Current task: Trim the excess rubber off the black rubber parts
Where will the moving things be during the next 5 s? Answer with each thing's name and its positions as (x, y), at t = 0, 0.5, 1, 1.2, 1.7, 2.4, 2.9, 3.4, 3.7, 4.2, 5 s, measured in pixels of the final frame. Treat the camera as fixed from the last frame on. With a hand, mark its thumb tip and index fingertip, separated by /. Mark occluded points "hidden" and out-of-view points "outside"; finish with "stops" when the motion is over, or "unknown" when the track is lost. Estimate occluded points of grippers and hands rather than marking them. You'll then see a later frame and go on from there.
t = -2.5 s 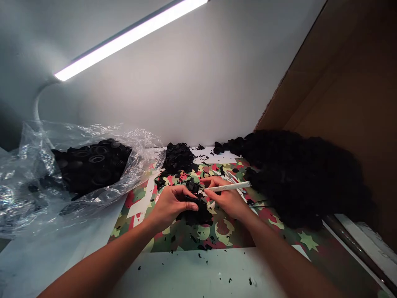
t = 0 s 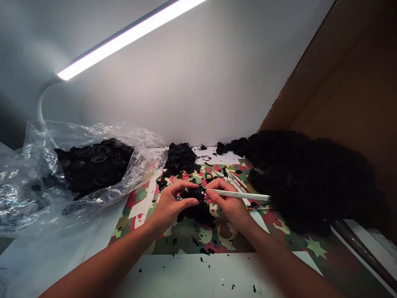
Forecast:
white-handled craft knife: (238, 195) (237, 202) (236, 202) (236, 205) (238, 197) (249, 176) (243, 195) (216, 212) (211, 210) (219, 198) (205, 219)
black rubber ring: (196, 194) (194, 194) (193, 194) (193, 194) (197, 197) (180, 174) hidden hidden hidden hidden hidden
black rubber ring: hidden hidden hidden hidden hidden hidden (190, 189) (193, 191) (194, 196) (195, 198) (195, 200)
black rubber scrap sheet: (197, 213) (197, 213) (197, 213) (197, 213) (197, 213) (197, 213) (198, 204) (200, 211) (200, 215) (205, 213) (209, 219)
left hand: (199, 199)/(197, 187) (201, 200)/(193, 190) (199, 199)/(190, 191) (198, 200)/(189, 193) (201, 204)/(193, 195) (177, 178)/(176, 174) (186, 182)/(184, 186) (197, 194)/(195, 181) (198, 199)/(203, 183) (198, 205)/(204, 193) (195, 206)/(201, 207)
right hand: (207, 189)/(209, 196) (204, 196)/(207, 203) (203, 196)/(206, 203) (202, 197)/(205, 204) (217, 181)/(216, 186) (237, 175)/(239, 180) (213, 193)/(219, 200) (200, 199)/(201, 182) (199, 201)/(198, 193) (205, 194)/(203, 197) (199, 200)/(204, 208)

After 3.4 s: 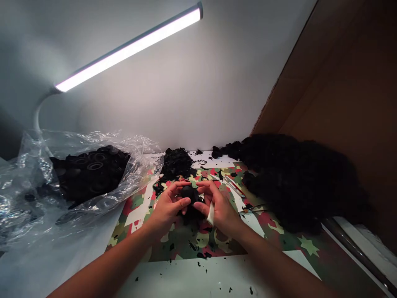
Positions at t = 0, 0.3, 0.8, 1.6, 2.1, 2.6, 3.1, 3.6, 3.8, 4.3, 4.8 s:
white-handled craft knife: (211, 214) (207, 213) (213, 201) (201, 222) (208, 216) (197, 243) (200, 211) (239, 198) (233, 205) (226, 230) (228, 198)
black rubber ring: (189, 195) (189, 200) (190, 202) (191, 203) (190, 203) (190, 205) (177, 191) (186, 200) (190, 200) stops
black rubber scrap sheet: (194, 214) (195, 218) (200, 216) (204, 222) (200, 227) (201, 232) stops
left hand: (192, 198)/(190, 185) (193, 202)/(198, 186) (194, 208)/(199, 197) (191, 210)/(197, 210) (191, 207)/(194, 210) (186, 207)/(194, 212) (183, 191)/(183, 194) (189, 205)/(193, 203) (190, 205)/(194, 204) (192, 206)/(194, 208) (197, 207)/(198, 203)
right hand: (196, 202)/(196, 186) (195, 204)/(193, 197) (200, 197)/(198, 200) (195, 204)/(199, 211) (196, 197)/(203, 212) (197, 207)/(201, 221) (195, 203)/(203, 213) (219, 183)/(205, 188) (202, 199)/(203, 202) (199, 204)/(192, 206) (206, 188)/(207, 194)

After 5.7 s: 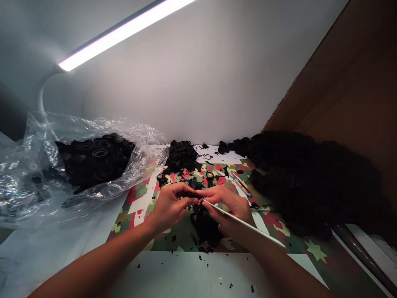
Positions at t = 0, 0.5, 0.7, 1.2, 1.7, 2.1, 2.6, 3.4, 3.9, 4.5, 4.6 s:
white-handled craft knife: (243, 223) (237, 229) (230, 221) (228, 192) (229, 183) (254, 191) (246, 219) (234, 221) (243, 216) (229, 230) (232, 217)
left hand: (199, 199)/(198, 195) (200, 200)/(198, 199) (202, 203)/(201, 199) (205, 204)/(202, 191) (204, 206)/(199, 195) (201, 201)/(198, 197) stops
right hand: (207, 204)/(204, 208) (204, 204)/(202, 210) (209, 192)/(203, 193) (204, 194)/(204, 201) (207, 193)/(208, 202) (235, 176)/(215, 192) (209, 204)/(210, 210) (209, 197)/(204, 200) (208, 203)/(209, 210) (206, 199)/(200, 201) (209, 193)/(206, 198)

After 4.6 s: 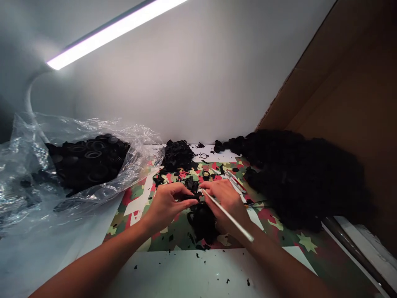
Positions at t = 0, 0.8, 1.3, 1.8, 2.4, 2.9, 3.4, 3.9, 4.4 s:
white-handled craft knife: (227, 214) (233, 189) (232, 189) (242, 213) (234, 215) (223, 219) (236, 188) (225, 186) (231, 181)
left hand: (197, 200)/(192, 200) (194, 200)/(194, 194) (195, 200)/(193, 193) (194, 198)/(192, 196) (195, 198)/(192, 198) (195, 197)/(192, 196) (201, 208)/(199, 198) (199, 204)/(197, 191) (198, 200)/(196, 189)
right hand: (205, 191)/(202, 196) (205, 191)/(211, 198) (207, 191)/(208, 195) (205, 199)/(208, 206) (204, 201)/(197, 201) (202, 194)/(195, 196) (212, 183)/(212, 187) (199, 194)/(202, 204) (202, 191)/(203, 203)

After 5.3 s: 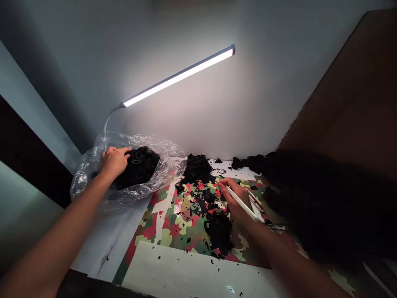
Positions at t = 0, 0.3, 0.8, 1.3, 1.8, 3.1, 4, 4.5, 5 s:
white-handled craft knife: (242, 204) (252, 194) (263, 192) (261, 177) (268, 164) (228, 211) (236, 210) (238, 202) (225, 210)
black rubber scrap sheet: (219, 230) (219, 230) (229, 196) (201, 162) hidden hidden hidden hidden hidden
clump of untrimmed black rubber parts: hidden hidden hidden hidden (285, 162) (198, 210) (204, 211) stops
black rubber part with excess edges: hidden hidden hidden hidden hidden hidden (183, 205) (198, 193) (193, 190)
left hand: (132, 151)/(134, 150) (178, 168)/(181, 168) (225, 205)/(232, 205) (211, 168)/(212, 168) (211, 176)/(216, 174) (186, 200)/(198, 194) (191, 192)/(188, 191) (195, 183)/(198, 181) (198, 193)/(194, 186)
right hand: (219, 184)/(217, 188) (238, 176)/(226, 178) (253, 173)/(241, 178) (253, 166)/(252, 169) (264, 160)/(267, 157) (214, 205)/(216, 200) (222, 192)/(225, 198) (215, 187)/(213, 185) (204, 195)/(203, 198)

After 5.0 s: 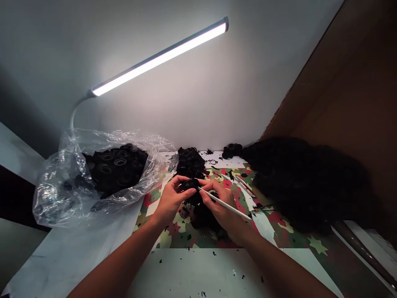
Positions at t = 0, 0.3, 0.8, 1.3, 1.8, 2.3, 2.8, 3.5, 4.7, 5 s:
white-handled craft knife: (226, 204) (227, 205) (225, 204) (216, 194) (221, 180) (227, 190) (204, 200) (218, 172) (203, 185) (205, 179)
black rubber part with excess edges: (190, 187) (191, 190) (189, 189) (186, 182) (184, 180) (193, 184) (191, 189) (197, 193) (192, 192) (193, 189)
left hand: (196, 190)/(190, 182) (199, 194)/(193, 185) (197, 191)/(192, 184) (189, 185)/(182, 185) (187, 185)/(181, 169) (191, 187)/(187, 180) (197, 193)/(196, 184) (194, 194)/(196, 194) (193, 193)/(199, 193) (194, 192)/(194, 190)
right hand: (203, 191)/(203, 195) (203, 191)/(202, 195) (202, 191)/(202, 196) (197, 180)/(193, 181) (208, 176)/(209, 180) (211, 177)/(202, 179) (197, 186)/(195, 187) (209, 172)/(211, 179) (207, 186)/(203, 187) (201, 182)/(203, 186)

